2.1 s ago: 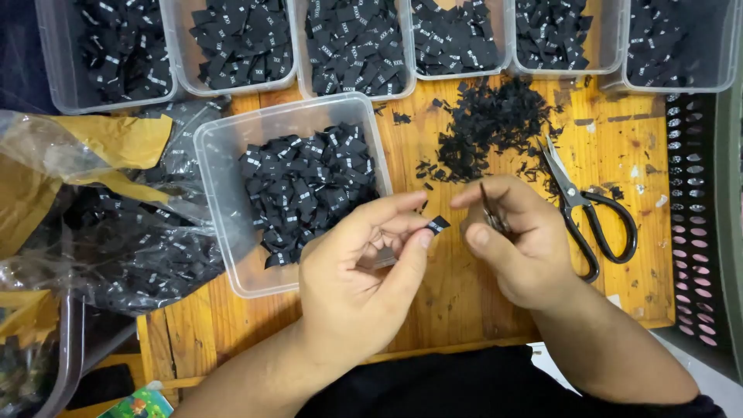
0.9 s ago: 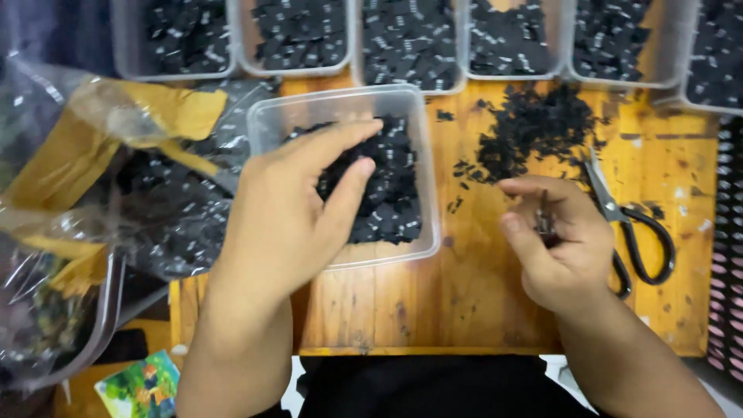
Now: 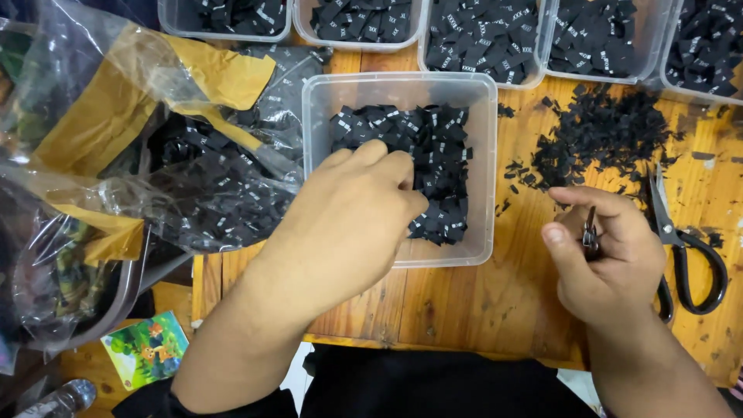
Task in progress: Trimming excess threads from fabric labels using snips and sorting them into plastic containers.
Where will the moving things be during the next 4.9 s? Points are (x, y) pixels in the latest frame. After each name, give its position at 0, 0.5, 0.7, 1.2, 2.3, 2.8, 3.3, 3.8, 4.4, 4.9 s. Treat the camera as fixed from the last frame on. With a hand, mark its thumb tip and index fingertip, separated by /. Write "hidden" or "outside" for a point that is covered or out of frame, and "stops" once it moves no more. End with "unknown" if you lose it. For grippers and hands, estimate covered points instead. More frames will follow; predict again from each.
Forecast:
dark metal thread snips: (590, 236) (588, 237) (563, 248) (549, 256) (672, 249) (618, 251) (592, 233) (592, 233) (587, 240) (582, 238)
small black fabric label: hidden hidden (467, 223) (502, 236) (580, 222) (542, 236) (405, 135) hidden hidden hidden
left hand: (383, 211)/(403, 224) (416, 211)/(405, 215) (452, 224)/(450, 225) (500, 235)/(498, 234) (558, 241)/(539, 243) (556, 256)/(551, 223) (404, 146)/(405, 126) (397, 213)/(417, 222) (359, 205)/(391, 220) (418, 202)/(414, 206)
right hand: (552, 222)/(559, 195) (548, 223)/(555, 195) (508, 245)/(522, 203) (506, 247)/(505, 241) (607, 227)/(604, 226) (561, 240)/(555, 235) (551, 221)/(547, 202) (552, 220)/(553, 199) (547, 228)/(547, 207) (542, 228)/(542, 210)

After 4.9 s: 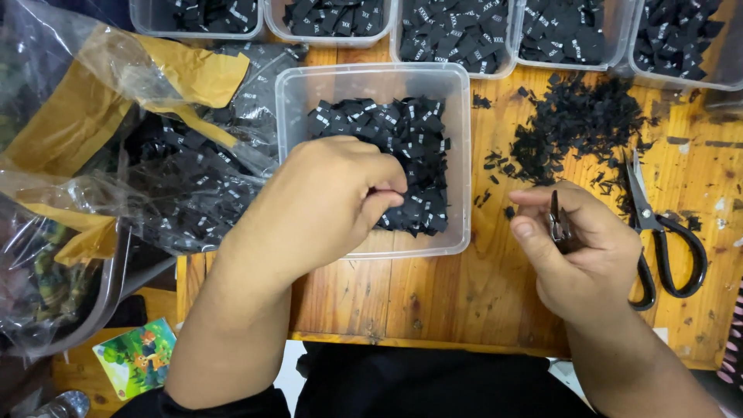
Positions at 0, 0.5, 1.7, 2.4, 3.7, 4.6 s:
dark metal thread snips: (558, 224) (512, 243) (596, 224) (585, 210) (563, 224) (541, 229)
small black fabric label: hidden (456, 231) (529, 217) (522, 199) hidden hidden
left hand: (395, 194)/(392, 198) (451, 234)/(473, 211) (512, 197)/(522, 179) (503, 199)/(519, 192) (374, 167)/(394, 165) (454, 217)/(456, 215)
right hand: (520, 216)/(519, 198) (462, 251)/(464, 210) (530, 224)/(558, 224) (538, 201)/(542, 190) (526, 210)/(533, 189) (490, 228)/(501, 193)

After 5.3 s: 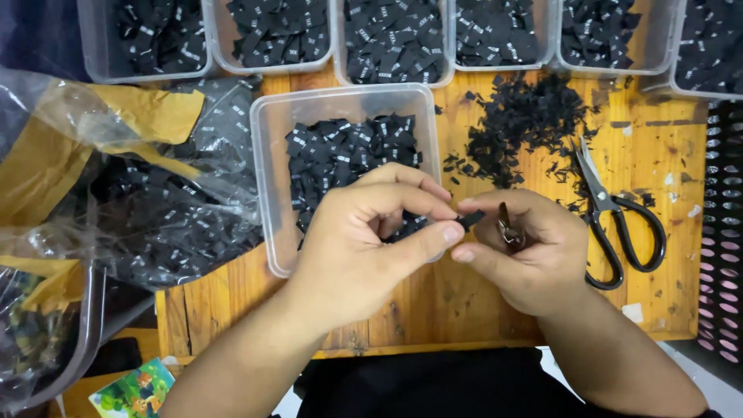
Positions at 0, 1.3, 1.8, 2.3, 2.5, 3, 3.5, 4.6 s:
dark metal thread snips: (509, 229) (550, 206) (541, 205) (553, 212) (556, 214) (557, 211) (488, 230) (520, 201)
small black fabric label: (469, 219) (483, 217) (347, 163) hidden hidden hidden hidden hidden
small bunch of black fabric labels: hidden hidden hidden hidden hidden hidden (405, 226) (453, 213)
left hand: (455, 228)/(456, 220) (453, 226)/(474, 166) (342, 166)/(348, 148) (345, 207)/(365, 193) (370, 192)/(357, 202) (364, 198)/(360, 213) (402, 221)/(404, 215) (442, 210)/(437, 215)
right hand: (454, 249)/(467, 208) (497, 209)/(502, 200) (500, 203)/(494, 178) (511, 200)/(509, 183) (516, 204)/(510, 186) (526, 206)/(507, 189) (440, 247)/(449, 192) (486, 195)/(493, 209)

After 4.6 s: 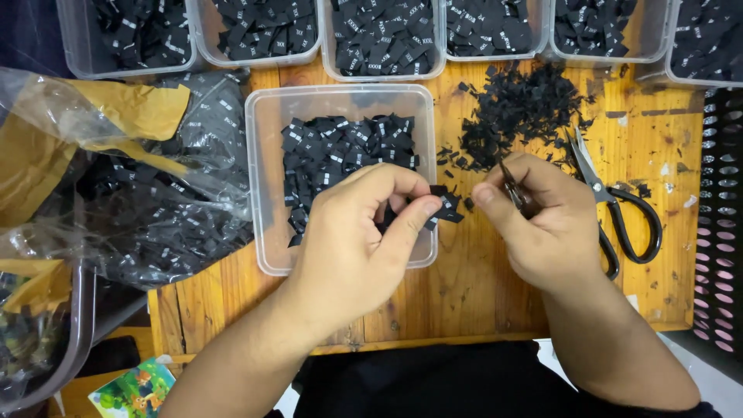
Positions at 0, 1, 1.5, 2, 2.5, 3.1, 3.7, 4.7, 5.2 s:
dark metal thread snips: (514, 192) (524, 202) (516, 204) (538, 192) (503, 198) (486, 203) (441, 193) (438, 205) (461, 202)
clear square plastic tub of black labels: (342, 179) (342, 179) (342, 179) (342, 179) (342, 179) (342, 179) (343, 178) (343, 179) (358, 198)
small bunch of black fabric labels: (446, 204) (469, 209) (453, 200) (451, 196) (454, 194) (429, 230) (381, 219) hidden hidden
left hand: (434, 202)/(429, 207) (464, 226)/(463, 175) (445, 204)/(453, 172) (440, 195)/(442, 157) (444, 203)/(445, 161) (420, 225)/(461, 232) (390, 225)/(394, 226) (338, 202)/(344, 217) (333, 234)/(359, 248)
right hand: (480, 187)/(487, 200) (481, 203)/(481, 200) (465, 212)/(478, 197) (485, 211)/(495, 153) (459, 214)/(466, 191) (434, 235)/(451, 206) (392, 230)/(436, 135) (413, 207)/(438, 117) (445, 212)/(453, 118)

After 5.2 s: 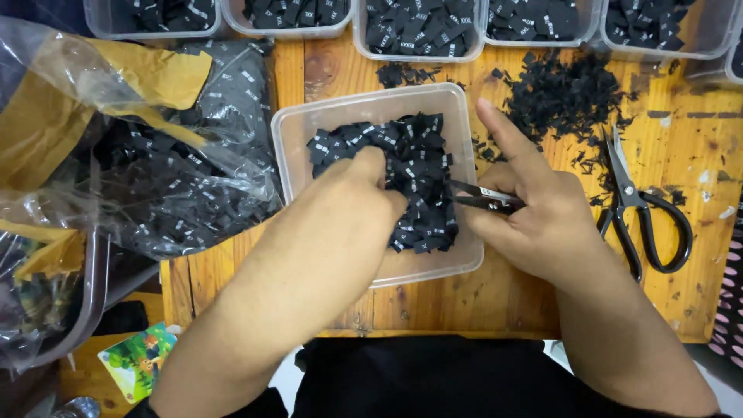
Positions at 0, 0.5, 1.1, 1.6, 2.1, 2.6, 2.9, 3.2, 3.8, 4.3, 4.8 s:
dark metal thread snips: (488, 197) (486, 199) (503, 213) (491, 215) (496, 235) (501, 222) (498, 225) (499, 230) (497, 231) (474, 244) (513, 221)
left hand: (352, 221)/(377, 237) (392, 205)/(395, 222) (414, 214)/(412, 217) (397, 211)/(401, 222) (455, 173)/(482, 169) (378, 200)/(400, 204) (365, 212)/(382, 219) (373, 214)/(396, 222) (375, 219)/(384, 222) (400, 215)/(396, 219) (410, 191)/(414, 194)
right hand: (468, 206)/(487, 107) (473, 208)/(486, 111) (449, 234)/(455, 177) (462, 220)/(459, 217) (460, 238)/(447, 214) (469, 219)/(452, 197) (463, 221)/(449, 202) (464, 225)/(451, 205) (461, 226)/(449, 202) (422, 258)/(429, 210) (470, 210)/(457, 187)

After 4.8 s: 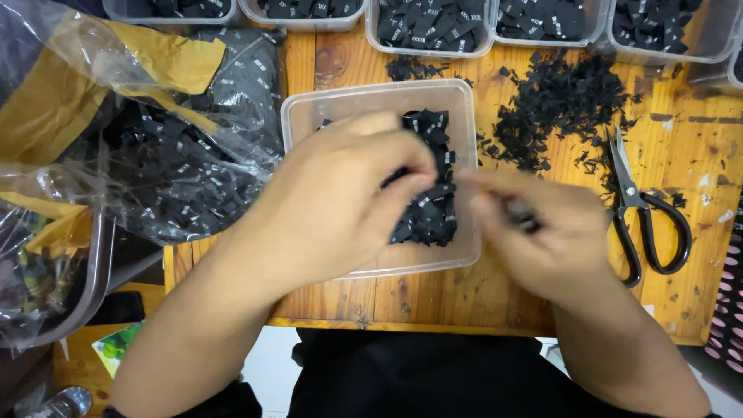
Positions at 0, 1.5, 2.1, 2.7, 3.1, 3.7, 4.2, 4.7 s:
dark metal thread snips: (519, 214) (631, 205) (573, 196) (517, 209) (525, 200) (624, 176) (553, 197) (530, 202)
small black fabric label: hidden hidden hidden (470, 199) (469, 195) (564, 171) (513, 189) (455, 186)
left hand: (421, 178)/(425, 181) (384, 203)/(396, 214) (429, 184)/(419, 185) (452, 197)/(451, 199) (451, 190)/(449, 191) (552, 155)/(560, 165) (504, 173)/(541, 165) (442, 187)/(453, 186)
right hand: (477, 202)/(465, 180) (580, 180)/(573, 151) (531, 176)/(531, 153) (468, 217)/(469, 191) (486, 193)/(483, 199) (561, 172)/(572, 170) (498, 193)/(515, 190) (457, 206)/(481, 173)

